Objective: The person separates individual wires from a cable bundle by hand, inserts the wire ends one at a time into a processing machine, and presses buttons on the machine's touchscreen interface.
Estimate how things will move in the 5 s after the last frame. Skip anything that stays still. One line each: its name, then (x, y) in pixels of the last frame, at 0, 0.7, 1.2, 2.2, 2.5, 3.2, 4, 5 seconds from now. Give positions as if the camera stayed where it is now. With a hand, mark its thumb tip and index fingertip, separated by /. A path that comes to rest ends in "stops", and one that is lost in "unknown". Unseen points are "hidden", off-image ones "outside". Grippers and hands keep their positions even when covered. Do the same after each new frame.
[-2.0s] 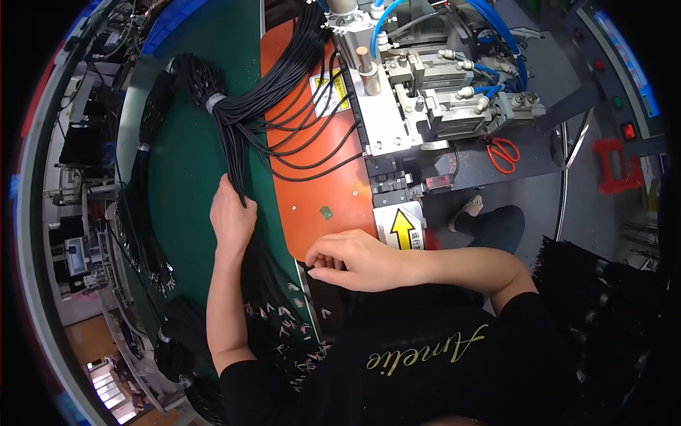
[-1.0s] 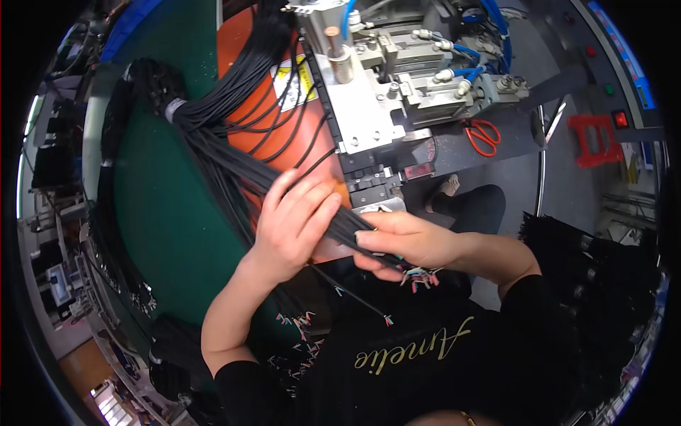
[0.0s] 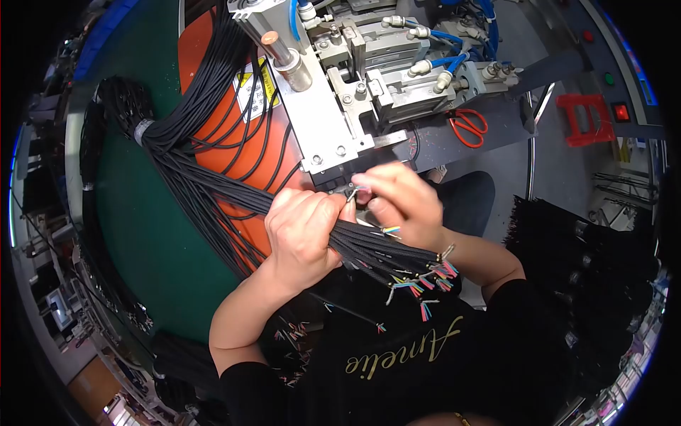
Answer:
left hand: (352, 209)/(342, 207) (348, 220)/(343, 216) (341, 223)/(354, 177) (348, 218)/(357, 193) (345, 218)/(362, 183) (348, 215)/(361, 181) (305, 221)/(317, 195) (359, 206)/(351, 209)
right hand: (362, 207)/(354, 177) (366, 192)/(365, 188) (375, 182)/(374, 177) (376, 185)/(386, 184) (373, 183)/(380, 182) (375, 181)/(377, 176) (370, 179)/(373, 177) (365, 211)/(356, 181)

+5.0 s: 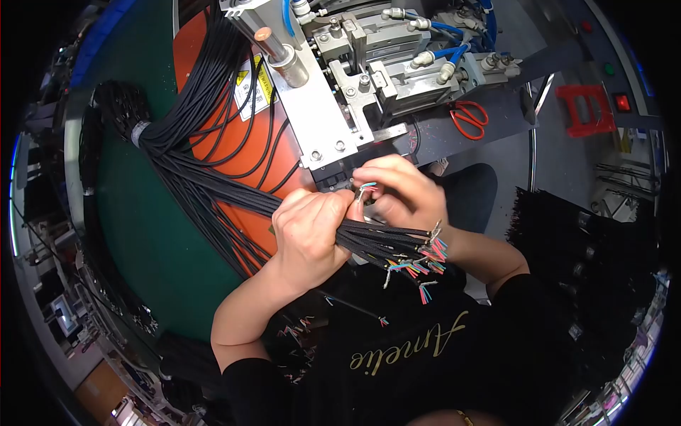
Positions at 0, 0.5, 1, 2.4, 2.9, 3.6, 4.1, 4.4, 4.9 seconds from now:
left hand: (361, 201)/(352, 204) (360, 227)/(349, 215) (354, 225)/(351, 214) (350, 208)/(361, 175) (305, 219)/(316, 188) (358, 213)/(353, 189) (365, 218)/(361, 193) (362, 219)/(357, 202) (370, 223)/(361, 204)
right hand: (367, 206)/(357, 175) (370, 194)/(361, 190) (377, 194)/(368, 187) (374, 179)/(376, 167) (374, 173)/(378, 167) (371, 200)/(364, 192) (363, 206)/(356, 186) (375, 203)/(363, 177) (378, 194)/(362, 190)

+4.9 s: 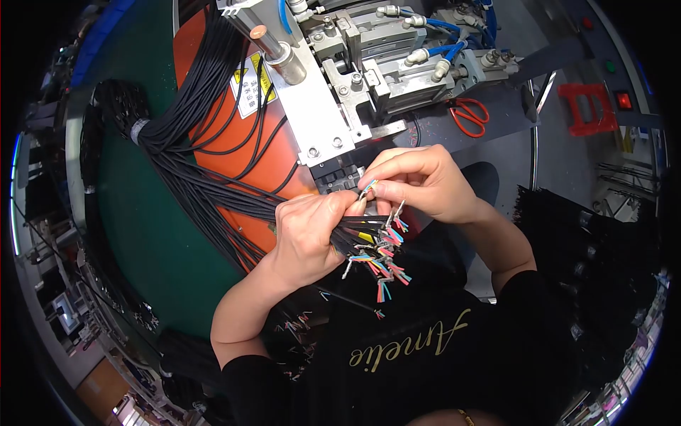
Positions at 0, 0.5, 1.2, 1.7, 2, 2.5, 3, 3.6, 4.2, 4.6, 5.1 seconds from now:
left hand: (368, 220)/(358, 200) (346, 216)/(356, 182) (346, 210)/(362, 174) (297, 217)/(313, 185) (345, 229)/(342, 200) (358, 222)/(360, 200) (352, 221)/(351, 199) (356, 218)/(357, 198) (334, 224)/(352, 176) (337, 214)/(347, 173) (343, 211)/(359, 173)
right hand: (375, 190)/(359, 186) (379, 177)/(386, 175) (375, 175)/(378, 167) (375, 173)/(374, 166) (375, 197)/(360, 179) (373, 192)/(366, 188) (372, 193)/(356, 169) (372, 188)/(359, 185) (377, 184)/(381, 176) (373, 176)/(374, 168) (371, 178)/(380, 173)

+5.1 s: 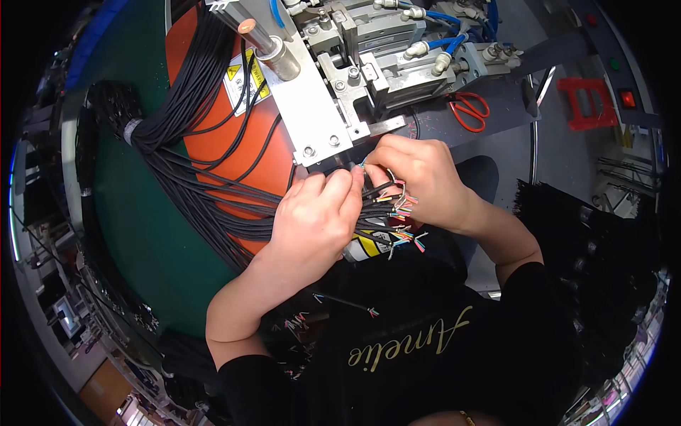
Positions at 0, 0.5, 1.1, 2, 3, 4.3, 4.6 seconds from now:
left hand: (342, 210)/(358, 169) (346, 204)/(358, 176) (337, 213)/(354, 170) (347, 219)/(349, 192) (351, 220)/(348, 205) (347, 216)/(350, 206) (341, 219)/(345, 203)
right hand: (371, 175)/(379, 169) (375, 174)/(375, 168) (375, 175)/(375, 165) (368, 184)/(354, 184) (359, 216)/(348, 197) (366, 188)/(362, 192) (365, 186)/(368, 183)

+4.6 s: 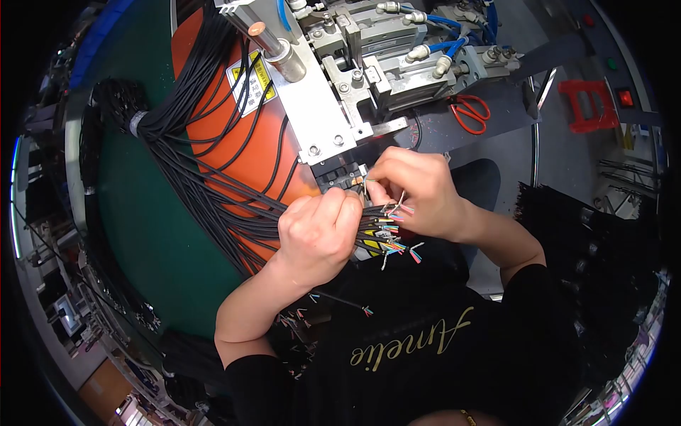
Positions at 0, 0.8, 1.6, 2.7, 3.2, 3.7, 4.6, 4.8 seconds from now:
left hand: (348, 215)/(353, 199) (341, 220)/(360, 172) (310, 213)/(323, 180) (366, 210)/(352, 200) (358, 215)/(352, 199) (358, 215)/(351, 211) (348, 212)/(362, 174) (346, 208)/(361, 173)
right hand: (372, 182)/(375, 179) (377, 176)/(375, 170) (375, 184)/(364, 166) (368, 202)/(353, 182) (372, 185)/(355, 182) (373, 186)/(359, 184) (375, 174)/(379, 171) (374, 173)/(377, 166)

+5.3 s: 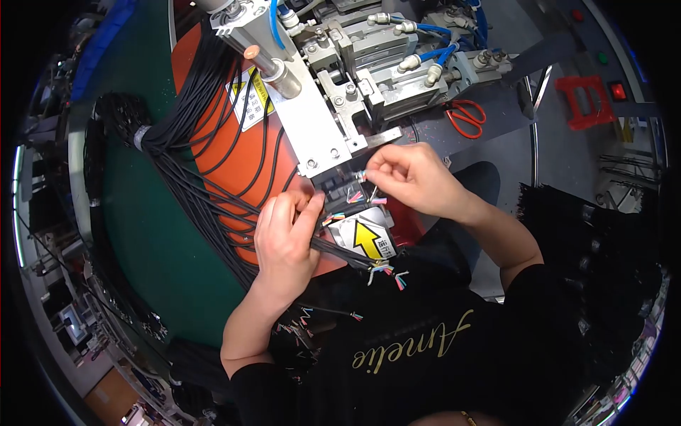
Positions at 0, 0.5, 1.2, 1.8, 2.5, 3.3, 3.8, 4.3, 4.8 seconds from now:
left hand: (311, 224)/(317, 193) (345, 220)/(340, 198) (359, 209)/(351, 201) (351, 217)/(347, 202) (356, 219)/(351, 206) (337, 223)/(349, 180) (344, 222)/(357, 181) (314, 220)/(327, 191) (344, 230)/(347, 201)
right hand: (372, 180)/(373, 174) (368, 198)/(356, 185) (364, 203)/(349, 173) (371, 198)/(352, 190) (368, 192)/(356, 192) (372, 184)/(381, 181) (376, 189)/(381, 181) (369, 181)/(374, 180) (364, 203)/(351, 192)

